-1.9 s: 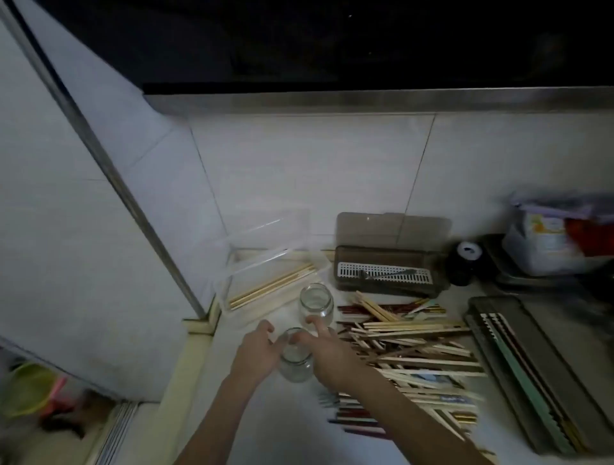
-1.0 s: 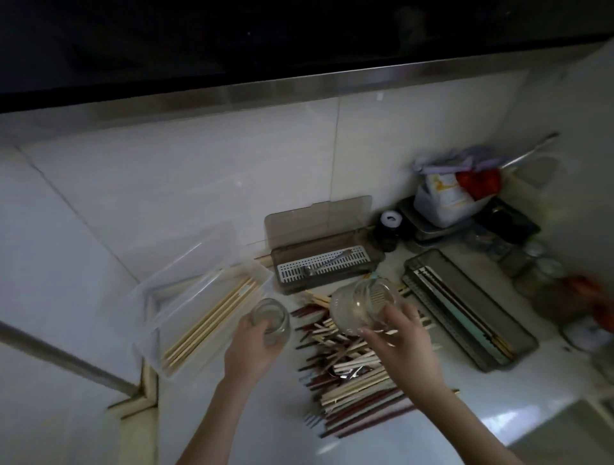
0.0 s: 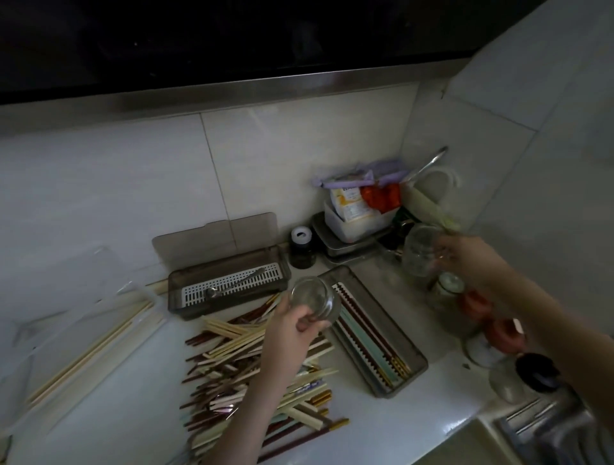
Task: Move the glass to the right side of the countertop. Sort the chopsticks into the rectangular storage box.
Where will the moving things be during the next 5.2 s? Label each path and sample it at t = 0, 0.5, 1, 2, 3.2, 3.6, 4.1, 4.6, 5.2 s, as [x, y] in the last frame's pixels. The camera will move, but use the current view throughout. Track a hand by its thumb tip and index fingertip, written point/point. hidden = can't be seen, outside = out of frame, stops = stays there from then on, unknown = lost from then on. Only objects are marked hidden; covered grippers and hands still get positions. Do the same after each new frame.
large clear glass jar: [424, 252] [408, 270] [403, 271] stops
round clear glass jar: [315, 301] [346, 304] [342, 301] [357, 293] [422, 298] stops
red chopstick with gold end: [299, 442] [299, 442] [299, 442] [299, 442] [299, 442] [299, 442] [299, 442] [299, 442] [274, 448]
left hand: [329, 325]/[323, 317] [361, 327]/[351, 321] [357, 322]/[349, 313] [375, 315]/[365, 302] [361, 348]/[340, 307] [360, 347]/[339, 306] [329, 358]/[332, 336] [262, 434]/[263, 427] [271, 459]/[263, 435]
right hand: [430, 268]/[430, 254] [415, 277]/[414, 271] [414, 277]/[412, 269] [367, 309]/[364, 296] [432, 306]/[431, 304] [439, 305]/[433, 298] [459, 282]/[432, 266] [309, 402]/[297, 406] [304, 439]/[303, 437]

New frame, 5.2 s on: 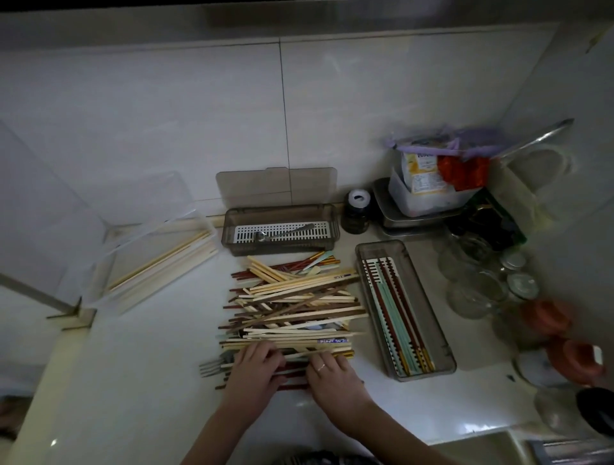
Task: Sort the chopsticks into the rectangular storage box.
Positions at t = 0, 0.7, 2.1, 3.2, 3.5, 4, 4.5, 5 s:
red chopstick with gold end: [291, 386] [379, 297] hidden hidden hidden hidden hidden hidden
red chopstick with gold end: hidden [282, 378] [296, 354] [383, 312] hidden hidden hidden hidden
mint green chopstick: hidden hidden hidden hidden hidden [290, 365] [410, 291] [382, 307]
left hand: [286, 395]/[283, 373] [263, 384]/[268, 375] [273, 354]/[274, 342] [264, 388]/[263, 365] [272, 373]/[265, 365] [266, 360]/[263, 368] [265, 378]/[263, 371] [265, 375]/[264, 367]
right hand: [319, 389]/[318, 387] [362, 321]/[364, 298] [311, 361]/[312, 354] [382, 338]/[379, 316] [314, 390]/[297, 369] [315, 380]/[311, 371] [421, 332]/[426, 312] [380, 336]/[377, 316]

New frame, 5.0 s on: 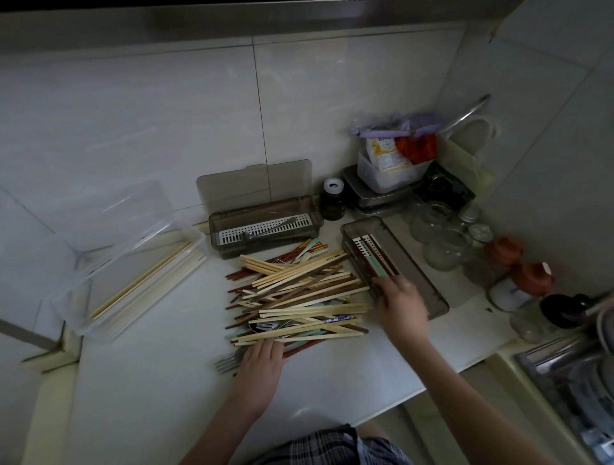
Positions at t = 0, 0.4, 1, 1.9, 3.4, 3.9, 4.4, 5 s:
dark red chopstick: [297, 350] [301, 350] [307, 316] [381, 247] hidden hidden hidden hidden
red chopstick with gold end: hidden hidden [311, 320] [307, 298] [396, 257] hidden hidden hidden
left hand: [285, 359]/[281, 354] [288, 354]/[282, 353] [276, 314]/[262, 289] [299, 284]/[302, 284] [332, 299]/[329, 304] [314, 331]/[319, 308] [306, 333]/[314, 318] [283, 345]/[289, 342]
right hand: [383, 296]/[376, 280] [315, 364]/[307, 334] [317, 322]/[320, 322] [385, 254]/[391, 262] [406, 272]/[394, 248] [390, 296]/[378, 274] [361, 322]/[337, 299] [339, 332]/[319, 320]

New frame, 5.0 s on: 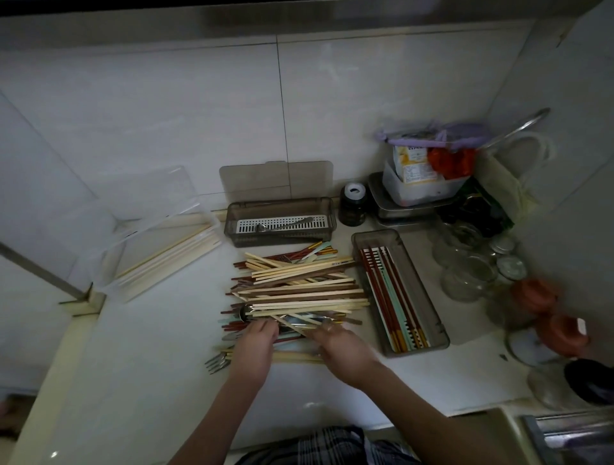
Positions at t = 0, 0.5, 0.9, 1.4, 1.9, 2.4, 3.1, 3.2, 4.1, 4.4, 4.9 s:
dark red chopstick: hidden hidden hidden [301, 332] [395, 272] [389, 290] hidden hidden hidden hidden hidden
mint green chopstick: hidden hidden hidden hidden hidden hidden [330, 304] [330, 303] [387, 285] hidden hidden
left hand: [268, 341]/[273, 339] [284, 349]/[285, 346] [292, 342]/[289, 332] [290, 344]/[287, 332] [281, 328]/[279, 322] [300, 317]/[296, 322] [329, 305]/[330, 303] [318, 304]/[320, 301] [276, 353]/[280, 341] [278, 343]/[279, 336] [281, 365]/[278, 352]
right hand: [323, 341]/[306, 324] [345, 333]/[332, 321] [329, 340]/[317, 327] [348, 326]/[329, 305] [413, 278]/[397, 263] [390, 314]/[397, 288] [341, 303]/[324, 293] [356, 300]/[340, 290] [404, 323]/[387, 297] [400, 322]/[383, 298] [391, 313]/[378, 288]

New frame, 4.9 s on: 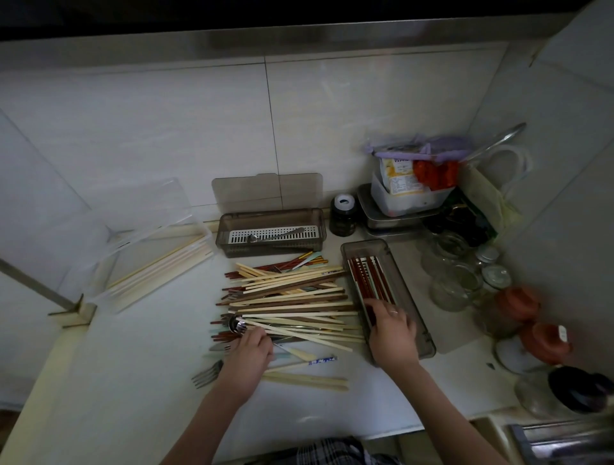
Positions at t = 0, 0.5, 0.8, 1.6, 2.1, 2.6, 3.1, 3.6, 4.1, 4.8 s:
mint green chopstick: hidden hidden [311, 299] [363, 295] [366, 306] [366, 306] [366, 306] [366, 306] hidden hidden
pair of mint green chopsticks: hidden hidden hidden hidden hidden [267, 348] [277, 346] [286, 337] [388, 290] [371, 304]
bunch of pale wooden chopsticks: hidden hidden hidden hidden hidden hidden [300, 316] [300, 316] [308, 318] [306, 346]
left hand: [270, 376]/[267, 363] [301, 325]/[295, 325] [279, 307]/[274, 297] [237, 358]/[238, 346] [235, 333]/[228, 334] [242, 354]/[240, 358] [247, 362]/[248, 358] [252, 359]/[250, 360] [277, 339]/[281, 321] [285, 350]/[293, 330]
right hand: [379, 322]/[367, 297] [304, 325]/[295, 315] [353, 296]/[345, 292] [358, 331]/[346, 314] [297, 364]/[283, 338] [313, 384]/[295, 359] [315, 348]/[306, 326] [324, 334]/[322, 335] [413, 319]/[400, 293] [349, 351]/[327, 330]

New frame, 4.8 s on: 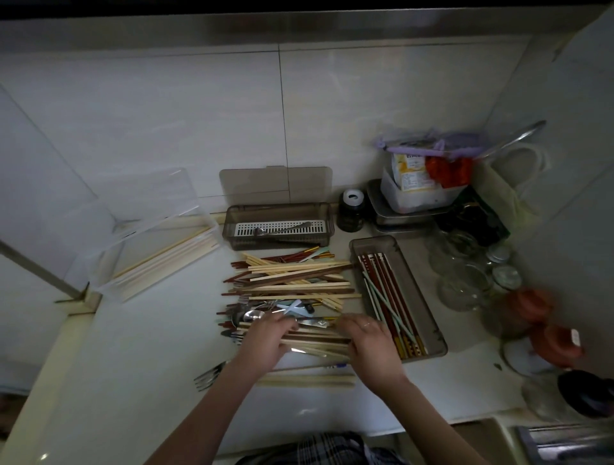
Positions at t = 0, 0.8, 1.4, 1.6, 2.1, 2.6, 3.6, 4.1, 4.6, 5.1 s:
bunch of pale wooden chopsticks: [313, 341] [310, 359] [310, 358] [309, 358] [316, 365] stops
dark red chopstick: hidden hidden [306, 343] [307, 343] [321, 302] [390, 290] hidden hidden hidden hidden
dark red chopstick: hidden hidden hidden hidden hidden hidden hidden [305, 330] [302, 333] [316, 302]
left hand: [290, 345]/[299, 325] [282, 351]/[288, 343] [283, 358]/[292, 344] [281, 357]/[291, 343] [265, 345]/[278, 334] [265, 346]/[281, 329] [277, 329]/[292, 299] [281, 335]/[291, 330] [286, 337]/[293, 334] [290, 322]/[300, 304]
right hand: [356, 348]/[334, 326] [327, 328]/[322, 316] [329, 342]/[320, 328] [336, 344]/[327, 320] [360, 296]/[346, 280] [403, 313]/[403, 286] [385, 323]/[373, 305] [333, 323]/[325, 321] [323, 332]/[320, 314] [339, 297]/[331, 289]

